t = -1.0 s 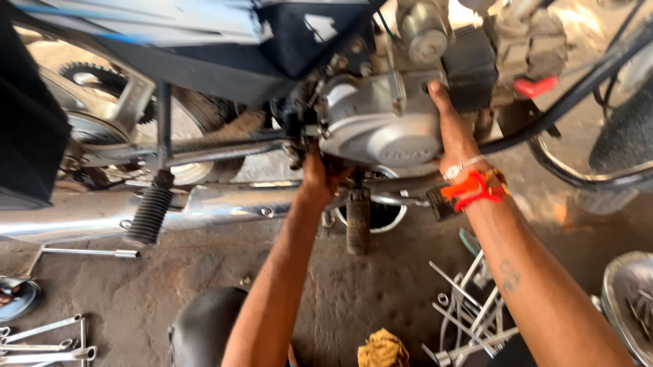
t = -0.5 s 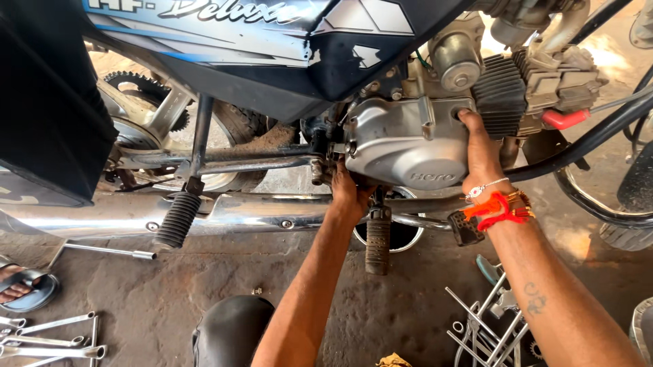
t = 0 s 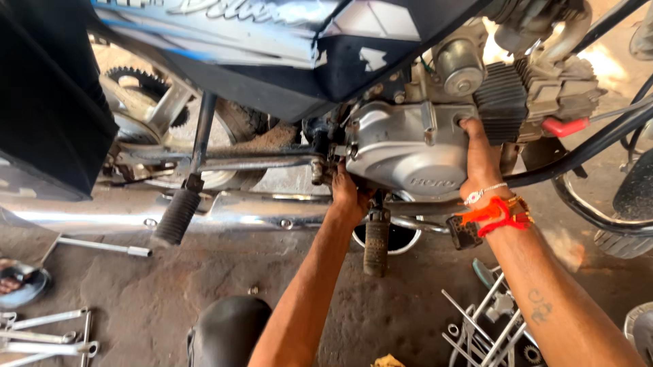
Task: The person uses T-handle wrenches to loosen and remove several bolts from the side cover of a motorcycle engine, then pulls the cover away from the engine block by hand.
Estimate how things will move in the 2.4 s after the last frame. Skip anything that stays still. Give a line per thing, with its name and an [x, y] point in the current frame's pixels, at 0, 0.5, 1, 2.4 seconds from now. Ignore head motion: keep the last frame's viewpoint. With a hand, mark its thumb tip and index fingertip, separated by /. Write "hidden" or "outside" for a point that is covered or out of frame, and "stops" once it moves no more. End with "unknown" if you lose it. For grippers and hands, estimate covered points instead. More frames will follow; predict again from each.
silver engine side cover: [411, 149] [411, 156] [408, 166] [412, 180]
left hand: [338, 162]/[356, 161] [340, 163]/[358, 164] [338, 176]/[342, 173] [328, 169]/[327, 171]
right hand: [465, 120]/[461, 124] [466, 122]/[465, 131] [474, 138]/[492, 142] [489, 150]/[461, 150]

